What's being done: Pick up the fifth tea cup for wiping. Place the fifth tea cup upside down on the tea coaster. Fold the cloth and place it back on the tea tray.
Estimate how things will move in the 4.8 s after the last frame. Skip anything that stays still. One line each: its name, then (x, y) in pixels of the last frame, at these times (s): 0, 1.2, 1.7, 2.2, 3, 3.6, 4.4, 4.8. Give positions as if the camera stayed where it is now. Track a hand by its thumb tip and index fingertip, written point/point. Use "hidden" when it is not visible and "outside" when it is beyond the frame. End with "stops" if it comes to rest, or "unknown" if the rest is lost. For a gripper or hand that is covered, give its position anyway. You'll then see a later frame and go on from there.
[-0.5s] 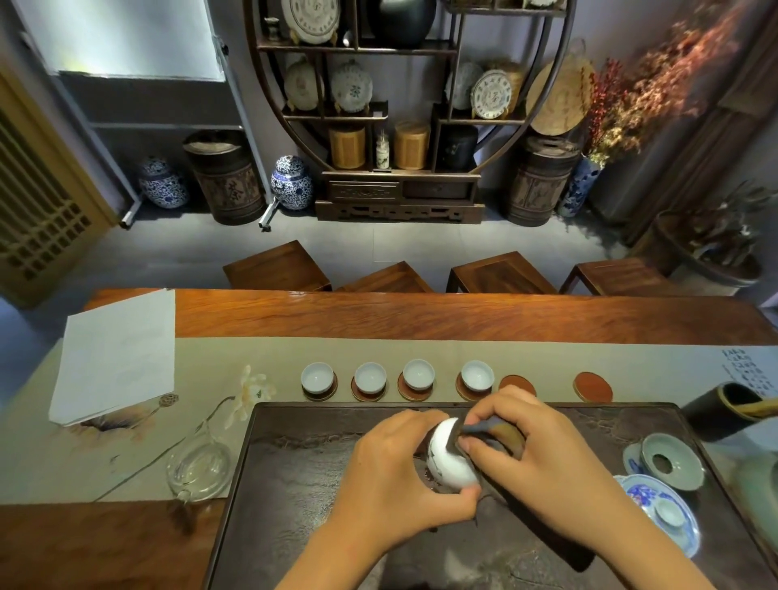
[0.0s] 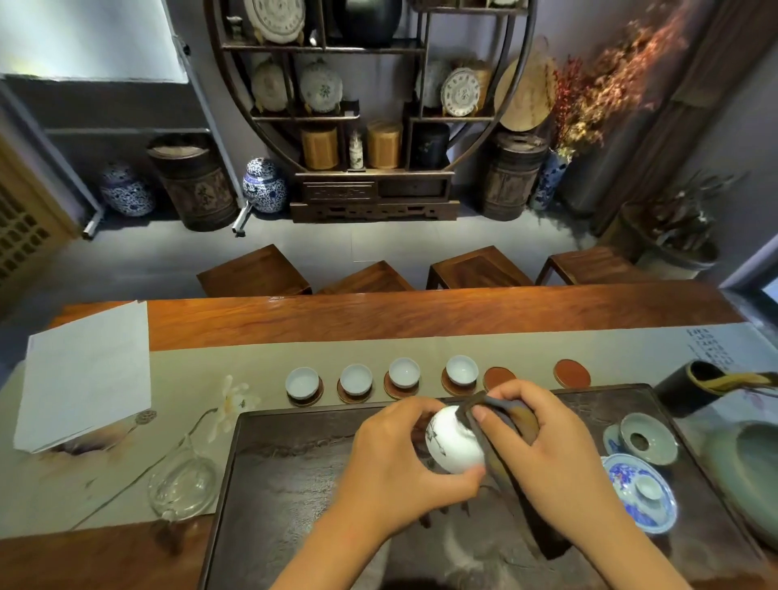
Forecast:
small white porcelain tea cup: (453, 439) (554, 414) (545, 362) (516, 366) (516, 373) stops
brown and grey tea cloth: (513, 462) (599, 488) (660, 464) (666, 413) (658, 400) (615, 367) (369, 506) (296, 547)
left hand: (479, 469)/(462, 413) (584, 445)/(557, 366) (577, 386)/(549, 340) (529, 378)/(511, 353) (529, 384)/(510, 361) (614, 343)/(600, 359) (349, 481)/(346, 448) (268, 542)/(263, 528)
right hand: (475, 416)/(484, 415) (565, 405)/(554, 410) (616, 386)/(614, 393) (631, 362)/(628, 366) (621, 356)/(619, 358) (607, 361)/(593, 328) (374, 481)/(371, 475) (315, 526)/(336, 537)

